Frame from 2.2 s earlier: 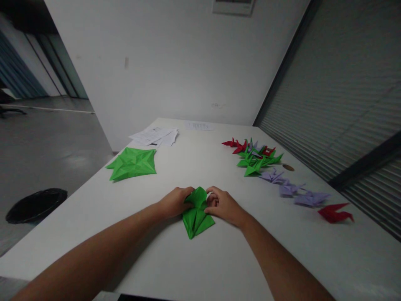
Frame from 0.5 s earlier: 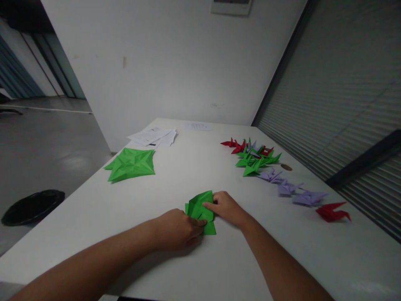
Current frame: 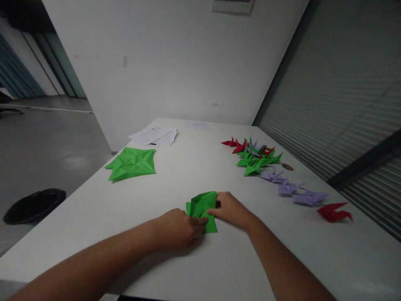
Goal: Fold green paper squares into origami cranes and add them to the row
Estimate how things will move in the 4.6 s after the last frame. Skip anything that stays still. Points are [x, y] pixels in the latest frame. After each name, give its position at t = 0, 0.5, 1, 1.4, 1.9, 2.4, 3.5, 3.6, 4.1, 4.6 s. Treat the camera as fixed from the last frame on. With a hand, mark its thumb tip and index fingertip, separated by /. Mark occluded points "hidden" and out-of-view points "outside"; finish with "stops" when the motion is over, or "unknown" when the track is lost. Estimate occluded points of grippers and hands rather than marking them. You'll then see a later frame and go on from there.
green partly folded origami paper: [202, 211] [202, 210] [201, 213] [199, 212] [201, 215] [199, 214] [198, 217] [198, 219] [198, 218] [199, 215]
left hand: [197, 242]/[202, 232] [199, 233]/[204, 229] [184, 202]/[191, 202] [193, 197]/[193, 198] [192, 203]/[195, 201] [193, 208]/[192, 204] [194, 208]/[194, 208] [193, 209]/[194, 210] [191, 209]/[189, 205] [191, 208]/[193, 208]
right hand: [208, 213]/[210, 212] [207, 208]/[210, 210] [206, 207]/[206, 209] [204, 204]/[200, 200] [204, 205]/[200, 202] [203, 206]/[203, 207] [203, 209]/[206, 211] [204, 209]/[207, 212] [201, 212]/[205, 212] [203, 210]/[206, 200]

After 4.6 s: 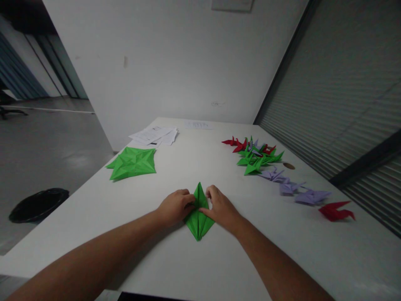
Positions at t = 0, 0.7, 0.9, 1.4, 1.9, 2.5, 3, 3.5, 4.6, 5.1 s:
left hand: [191, 206]/[193, 207] [195, 208]/[200, 204] [195, 209]/[202, 200] [195, 224]/[201, 198] [198, 234]/[201, 192] [199, 240]/[204, 190] [199, 240]/[204, 190] [199, 241]/[205, 190] [194, 217]/[198, 208] [193, 215]/[197, 208]
right hand: [203, 209]/[206, 198] [200, 210]/[196, 198] [200, 211]/[196, 198] [202, 226]/[195, 197] [200, 233]/[197, 193] [198, 238]/[194, 192] [198, 238]/[194, 191] [198, 240]/[193, 191] [207, 205]/[201, 196] [203, 205]/[204, 197]

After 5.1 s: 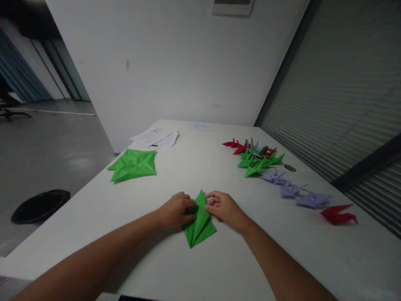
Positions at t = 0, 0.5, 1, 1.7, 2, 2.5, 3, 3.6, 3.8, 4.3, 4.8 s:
green partly folded origami paper: [199, 221] [198, 214] [199, 210] [198, 209] [199, 212] [200, 210] [204, 204] [200, 192] [197, 193] [200, 200] [201, 212]
left hand: [193, 218]/[197, 211] [190, 199]/[193, 196] [197, 197]/[194, 191] [200, 203]/[195, 190] [200, 208]/[195, 192] [196, 204]/[187, 194] [200, 206]/[202, 206] [199, 199]/[198, 191] [197, 195]/[193, 186] [199, 199]/[193, 188] [189, 203]/[195, 194]
right hand: [204, 207]/[205, 200] [206, 202]/[208, 194] [206, 200]/[208, 190] [201, 204]/[201, 197] [200, 206]/[201, 198] [200, 205]/[203, 201] [202, 201]/[205, 198] [205, 200]/[201, 193] [203, 203]/[199, 195] [205, 198]/[208, 189] [206, 206]/[209, 199]

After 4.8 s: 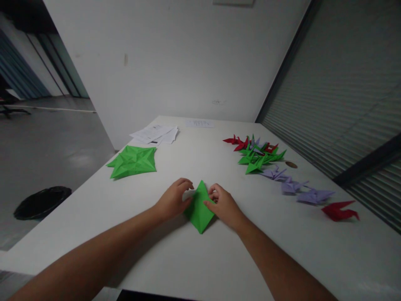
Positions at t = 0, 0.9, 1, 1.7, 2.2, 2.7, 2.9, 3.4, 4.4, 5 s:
left hand: [189, 200]/[194, 191] [193, 227]/[204, 206] [193, 226]/[203, 204] [192, 225]/[199, 198] [187, 213]/[197, 200] [189, 207]/[195, 199] [187, 208]/[195, 201] [188, 206]/[193, 201] [190, 204]/[194, 190] [200, 233]/[201, 211]
right hand: [205, 202]/[208, 195] [208, 210]/[202, 203] [209, 210]/[201, 203] [210, 228]/[202, 204] [214, 210]/[203, 203] [211, 207]/[201, 199] [211, 210]/[200, 202] [208, 209]/[200, 200] [207, 204]/[205, 199] [206, 203]/[205, 199]

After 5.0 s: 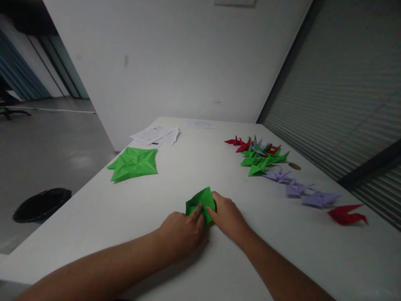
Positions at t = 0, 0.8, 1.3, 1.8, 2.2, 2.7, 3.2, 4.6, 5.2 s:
left hand: [205, 239]/[204, 215] [198, 245]/[203, 223] [193, 240]/[215, 224] [194, 241]/[210, 228] [195, 241]/[209, 229] [198, 249]/[204, 235] [200, 246]/[210, 229] [186, 201]/[193, 203] [188, 206]/[197, 207]
right hand: [210, 207]/[209, 203] [213, 196]/[214, 186] [211, 195]/[214, 180] [215, 219]/[213, 182] [213, 216]/[212, 182] [211, 210]/[212, 181] [210, 206]/[208, 190] [207, 211]/[201, 213] [208, 211]/[201, 213]

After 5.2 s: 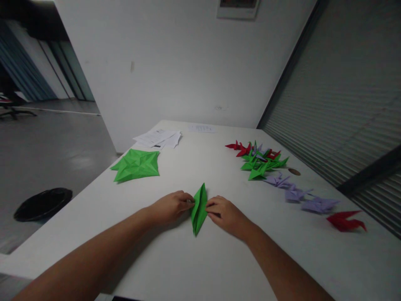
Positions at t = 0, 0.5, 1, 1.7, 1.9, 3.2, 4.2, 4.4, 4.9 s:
green partly folded origami paper: [199, 210] [200, 210] [200, 211] [199, 213] [199, 213] [200, 221] [200, 210] stops
left hand: [189, 208]/[197, 208] [189, 213]/[198, 210] [189, 228]/[199, 212] [183, 249]/[200, 231] [183, 247]/[200, 223] [184, 250]/[196, 235] [188, 243]/[202, 223] [189, 243]/[201, 223] [194, 217]/[196, 212]
right hand: [208, 213]/[202, 215] [208, 213]/[201, 214] [208, 213]/[202, 214] [208, 214]/[202, 213] [208, 214]/[201, 214] [205, 220]/[199, 199] [209, 212]/[202, 205] stops

